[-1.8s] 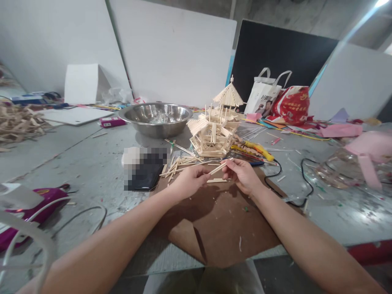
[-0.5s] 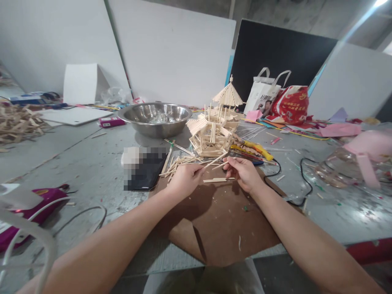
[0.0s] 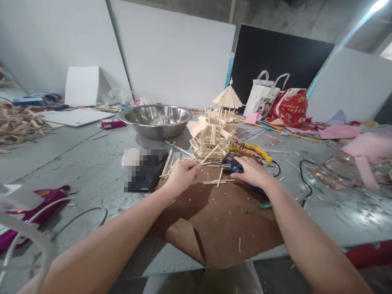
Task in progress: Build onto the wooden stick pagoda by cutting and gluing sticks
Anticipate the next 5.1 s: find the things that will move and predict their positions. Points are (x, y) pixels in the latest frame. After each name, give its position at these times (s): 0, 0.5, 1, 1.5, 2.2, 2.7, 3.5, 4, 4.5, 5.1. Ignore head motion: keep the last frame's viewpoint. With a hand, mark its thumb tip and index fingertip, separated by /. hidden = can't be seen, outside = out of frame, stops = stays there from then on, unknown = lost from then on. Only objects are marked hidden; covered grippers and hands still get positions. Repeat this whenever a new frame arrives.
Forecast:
dark blue hot glue gun: (236, 167) (240, 169) (227, 164) (218, 171) stops
long thin wooden stick: (209, 154) (209, 153) (213, 151) (219, 156) stops
left hand: (201, 167)/(198, 178) (201, 165)/(199, 174) (204, 165)/(203, 175) (207, 171)/(205, 181) (211, 171)/(208, 180) (209, 170)/(205, 183) (212, 171)/(211, 178) (210, 171)/(211, 177) (211, 171)/(211, 180) (210, 172)/(210, 177)
right hand: (232, 175)/(234, 158) (244, 178)/(242, 166) (236, 175)/(227, 159) (226, 183)/(217, 166) (225, 183)/(217, 168) (223, 182)/(218, 170) (223, 182)/(218, 170) (223, 182)/(220, 176) (222, 182)/(218, 169) (222, 182)/(220, 175)

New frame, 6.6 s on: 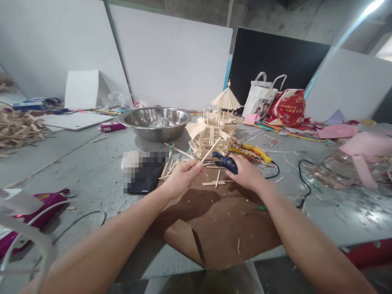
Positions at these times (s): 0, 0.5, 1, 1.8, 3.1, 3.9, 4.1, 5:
dark blue hot glue gun: (227, 163) (236, 161) (244, 171) (250, 172) stops
long thin wooden stick: (211, 150) (214, 162) (215, 165) (210, 179) (211, 183) (213, 183) (213, 183) hidden
left hand: (204, 165)/(203, 175) (203, 172)/(198, 181) (202, 174)/(202, 176) (205, 182)/(203, 187) (207, 186)/(204, 192) (202, 174)/(202, 181) (204, 175)/(204, 181) (203, 173)/(204, 176)
right hand: (228, 171)/(229, 156) (234, 170)/(240, 157) (239, 161)/(242, 159) (213, 180)/(212, 182) (213, 185)/(211, 186) (215, 180)/(209, 180) (220, 172)/(213, 170) (222, 171)/(220, 171)

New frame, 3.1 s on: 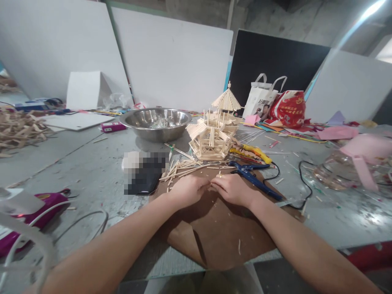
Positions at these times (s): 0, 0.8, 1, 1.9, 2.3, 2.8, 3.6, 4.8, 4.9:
left hand: (207, 187)/(205, 193) (203, 175)/(202, 182) (204, 176)/(204, 182) (203, 174)/(204, 177) (204, 175)/(206, 178) (203, 174)/(206, 177) (210, 176)/(206, 188) (206, 179)/(208, 186) (205, 179)/(209, 183)
right hand: (213, 186)/(211, 187) (215, 181)/(209, 181) (220, 173)/(213, 171) (222, 172)/(221, 172) (221, 171)/(221, 172) (221, 172)/(220, 174) (218, 171)/(218, 165) (226, 164)/(226, 168) (226, 163)/(226, 168)

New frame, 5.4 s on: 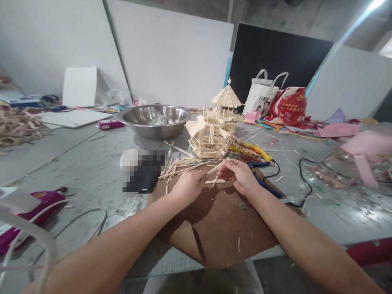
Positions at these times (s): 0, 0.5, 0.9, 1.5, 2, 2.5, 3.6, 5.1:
dark blue hot glue gun: (255, 170) (255, 170) (255, 170) (255, 170) (242, 168) (247, 170) (217, 167) (214, 170)
long thin wooden stick: (215, 168) (215, 168) (215, 169) (212, 160) (208, 154) (206, 151) (213, 154) (217, 157)
left hand: (206, 177)/(205, 185) (206, 177)/(204, 185) (206, 177)/(204, 180) (200, 172)/(200, 176) (199, 166)/(199, 175) (198, 164)/(198, 172) (204, 167)/(199, 178) (206, 170)/(202, 180)
right hand: (224, 161)/(225, 167) (224, 161)/(224, 168) (224, 161)/(224, 168) (224, 161)/(225, 166) (241, 184)/(239, 159) (250, 181)/(250, 160) (225, 179)/(219, 162) (224, 182)/(217, 165)

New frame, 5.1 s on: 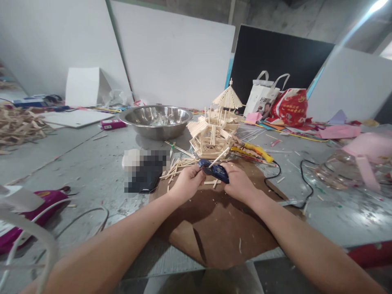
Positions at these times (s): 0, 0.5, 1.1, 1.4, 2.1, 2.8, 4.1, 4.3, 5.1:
left hand: (208, 170)/(203, 180) (207, 172)/(206, 181) (207, 171)/(202, 183) (210, 171)/(205, 183) (209, 172)/(209, 181) (208, 172)/(203, 184) (211, 175)/(205, 190) (211, 174)/(206, 189) (212, 175)/(209, 184)

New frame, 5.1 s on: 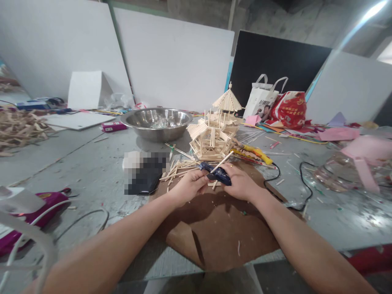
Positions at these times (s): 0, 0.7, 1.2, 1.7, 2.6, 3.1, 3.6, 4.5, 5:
dark blue hot glue gun: (218, 173) (223, 170) (238, 169) (246, 172) stops
long thin wooden stick: (222, 162) (222, 162) (222, 166) (211, 178) (211, 183) (211, 183) (211, 184) (210, 184) hidden
left hand: (211, 177)/(209, 186) (211, 176)/(212, 187) (210, 177)/(211, 184) (208, 181)/(205, 187) (207, 182)/(202, 188) (207, 183)/(202, 188) (210, 184)/(204, 193) (195, 177)/(195, 179) (208, 183)/(207, 187)
right hand: (224, 185)/(216, 169) (229, 179)/(222, 162) (233, 176)/(239, 167) (215, 179)/(213, 176) (214, 182)/(218, 185) (215, 182)/(219, 186) (215, 185)/(220, 189) (219, 176)/(214, 174) (214, 183)/(210, 186)

